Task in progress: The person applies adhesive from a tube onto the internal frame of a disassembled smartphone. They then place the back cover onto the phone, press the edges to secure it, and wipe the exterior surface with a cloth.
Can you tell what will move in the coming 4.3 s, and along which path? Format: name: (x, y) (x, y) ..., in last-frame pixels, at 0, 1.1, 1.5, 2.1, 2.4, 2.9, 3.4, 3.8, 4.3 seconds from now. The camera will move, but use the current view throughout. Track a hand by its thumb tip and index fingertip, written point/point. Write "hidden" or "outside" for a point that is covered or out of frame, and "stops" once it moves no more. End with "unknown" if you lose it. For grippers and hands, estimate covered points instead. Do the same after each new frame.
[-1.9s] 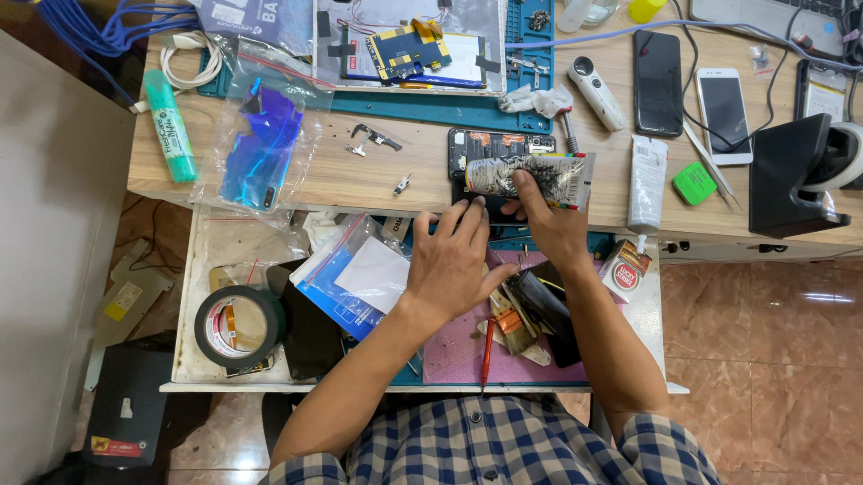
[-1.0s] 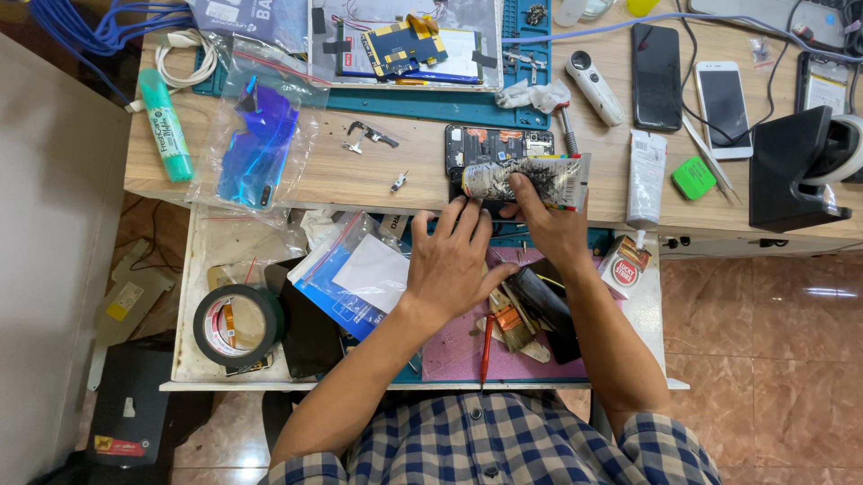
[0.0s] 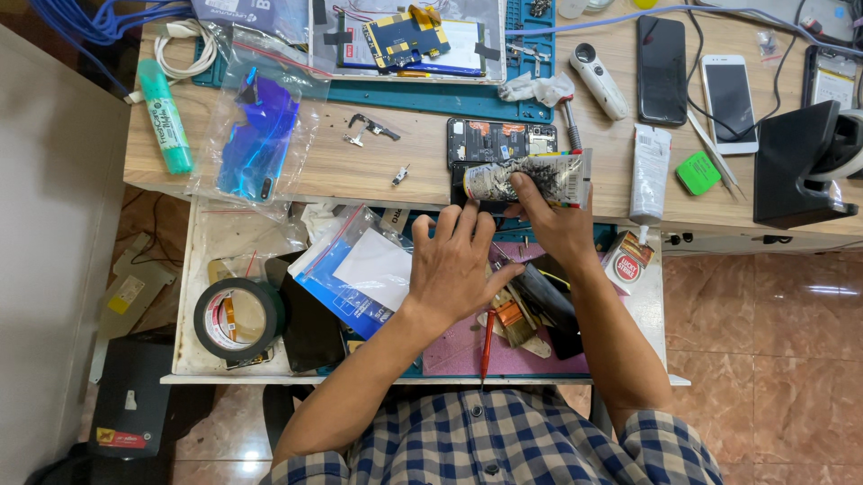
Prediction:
adhesive tube with yellow label: (527, 179) (615, 237) (512, 251) (498, 240) (496, 239) (496, 240) (502, 242) (508, 244) (515, 244)
left hand: (522, 266)/(485, 217) (474, 211)/(461, 205) (489, 180)/(478, 190) (488, 185)/(478, 185) (487, 184)/(477, 186) (486, 184)/(477, 184) stops
right hand: (508, 169)/(508, 197) (605, 230)/(590, 243) (500, 248)/(507, 227) (491, 238)/(496, 214) (489, 234)/(493, 210) (490, 234)/(491, 212) (492, 238)/(496, 219) (500, 239)/(501, 223) (504, 240)/(502, 233)

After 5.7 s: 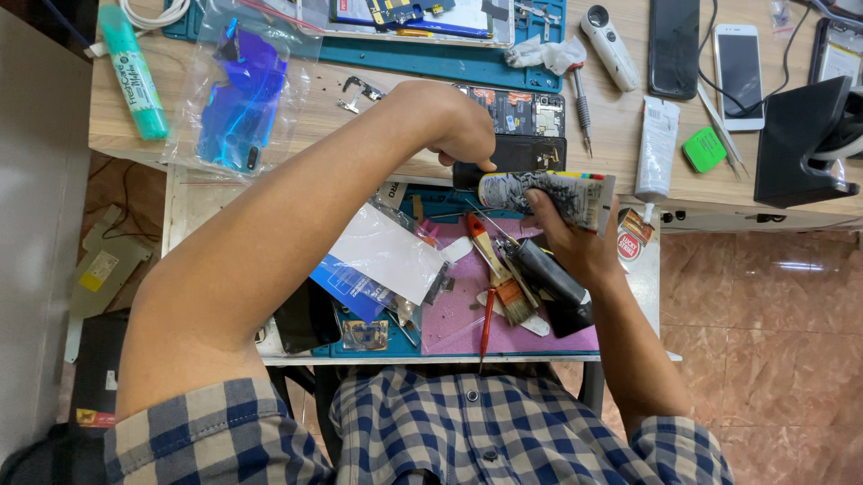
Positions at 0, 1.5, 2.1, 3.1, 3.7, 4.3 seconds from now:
adhesive tube with yellow label: (545, 195) (566, 168) (576, 167) (646, 205) (360, 313) (383, 275)
left hand: (485, 161)/(447, 163) (499, 167)/(451, 169) (500, 166)/(449, 171) (511, 210)/(541, 187) (356, 316)/(365, 261) (406, 287)/(394, 267)
right hand: (530, 195)/(538, 198) (551, 169)/(558, 194) (560, 170)/(564, 179) (675, 207)/(628, 208) (491, 322)/(496, 341) (434, 194)/(434, 191)

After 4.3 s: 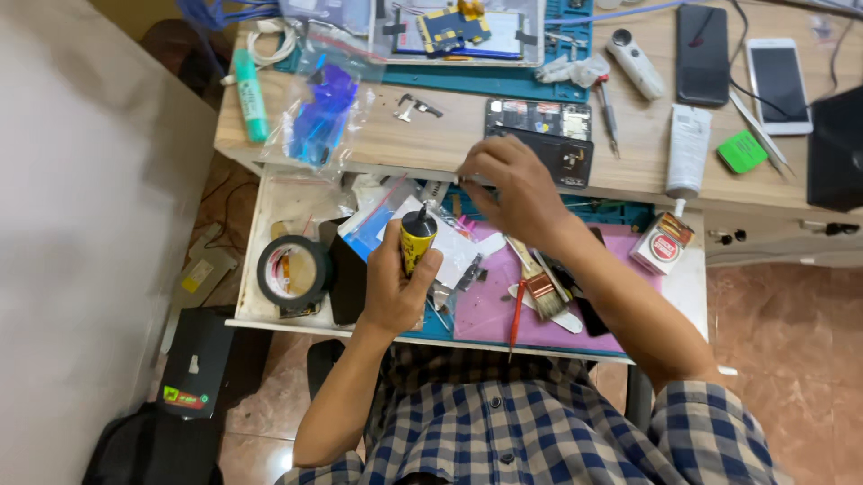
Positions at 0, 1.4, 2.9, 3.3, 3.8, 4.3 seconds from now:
adhesive tube with yellow label: (417, 240) (510, 251) (513, 262) (513, 277) (504, 289) (506, 277)
small white tube cap: hidden (572, 234) (558, 258) (549, 278) (540, 291) hidden
left hand: (434, 249)/(427, 237) (541, 269)/(519, 232) (541, 285)/(519, 241) (537, 307)/(515, 261) (532, 322)/(512, 283) (505, 307)/(505, 263)
right hand: (464, 177)/(464, 174) (573, 236)/(573, 223) (561, 252)/(561, 251) (551, 265)/(561, 283) (545, 283)/(547, 293) (555, 263)/(558, 266)

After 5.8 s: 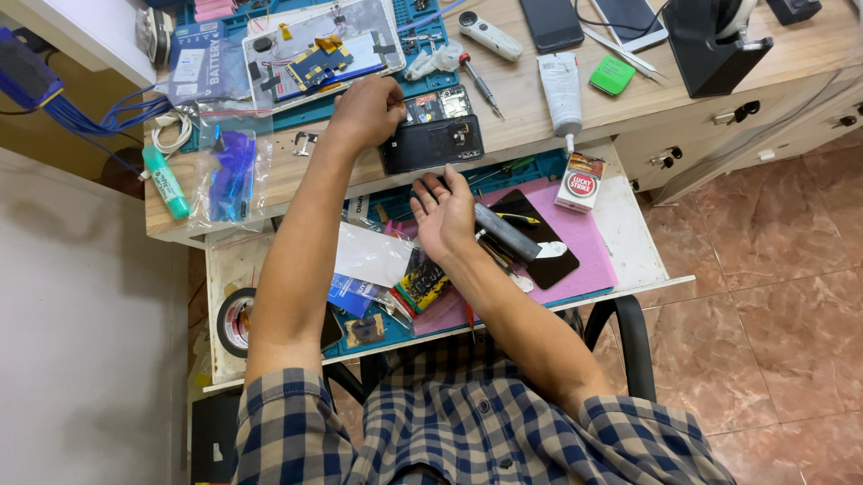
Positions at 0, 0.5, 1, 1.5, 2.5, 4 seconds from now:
opened smartphone body: (434, 106) (433, 111) (431, 114) (433, 118) (430, 132) (427, 133)
black phone back cover: (433, 144) (437, 147) (441, 151) (449, 153) (462, 163) (475, 164)
left hand: (405, 109)/(401, 103) (402, 107)/(397, 100) (419, 129)/(392, 114) (423, 132)/(400, 117) (427, 150)/(394, 137) (412, 151)/(390, 148)
right hand: (450, 170)/(429, 171) (457, 170)/(441, 164) (443, 169)/(447, 170) (448, 172)/(456, 169) (465, 170)/(471, 158) (482, 165)/(490, 156)

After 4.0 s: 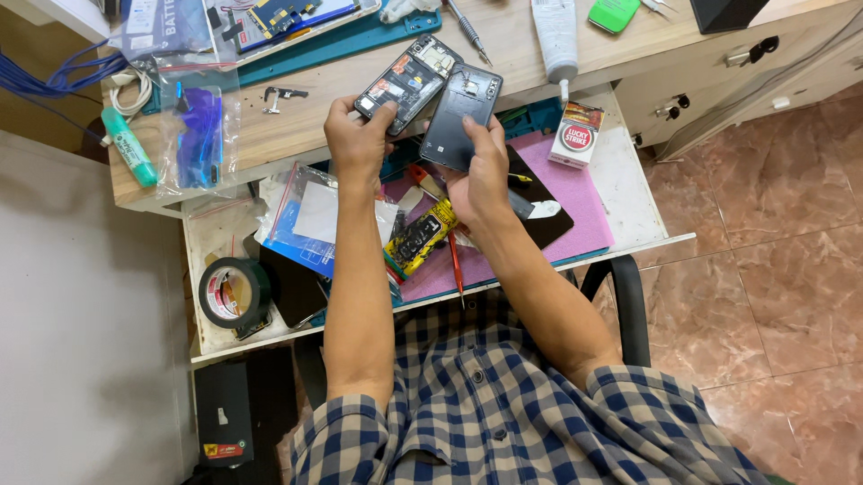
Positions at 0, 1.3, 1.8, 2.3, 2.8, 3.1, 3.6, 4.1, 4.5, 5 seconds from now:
opened smartphone body: (407, 84) (347, 129) (372, 152) (380, 155) (377, 154) (380, 162) (384, 176) (394, 182) (386, 185) (376, 175)
black phone back cover: (460, 117) (392, 117) (378, 147) (378, 153) (375, 152) (378, 160) (381, 175) (392, 181) (384, 185) (371, 178)
left hand: (390, 105)/(368, 102) (407, 151)/(396, 145) (335, 161)/(384, 126) (345, 162)/(388, 132) (343, 163)/(387, 132) (344, 166)/(389, 133) (350, 168)/(391, 136) (362, 171)/(402, 140) (352, 167)/(399, 143) (329, 161)/(385, 148)
right hand: (468, 118)/(477, 108) (399, 157)/(437, 85) (380, 191)/(410, 112) (379, 194)/(397, 123) (385, 194)/(379, 151) (386, 194)/(380, 155) (383, 183)/(357, 155) (390, 174)/(359, 153) (385, 185)/(362, 135) (396, 241)/(384, 196)

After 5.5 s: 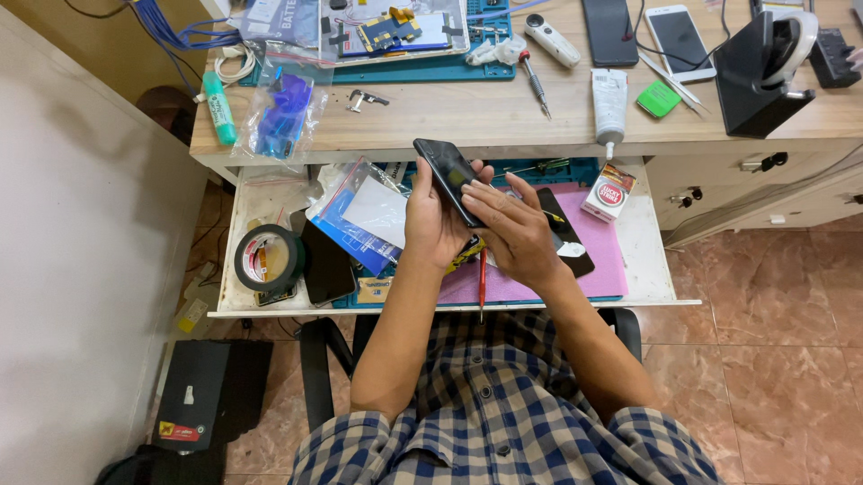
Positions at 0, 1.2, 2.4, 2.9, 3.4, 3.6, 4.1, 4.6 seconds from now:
opened smartphone body: (450, 182) (467, 188) (463, 205) (466, 204) (479, 215) (481, 214) (486, 233) (486, 237)
black phone back cover: (452, 181) (467, 188) (461, 205) (466, 204) (479, 215) (481, 214) (486, 233) (486, 237)
left hand: (419, 158)/(473, 160) (462, 175)/(469, 167) (466, 181)/(473, 182) (467, 183)/(456, 165) (447, 206)/(460, 171) (452, 208)/(462, 173) (466, 222)/(473, 188) (476, 225)/(482, 208)
right hand: (468, 227)/(461, 200) (476, 190)/(484, 214) (510, 200)/(491, 184) (490, 200)/(490, 215) (505, 207)/(508, 226) (508, 205)/(510, 224) (494, 201)/(498, 172) (496, 214)/(504, 189)

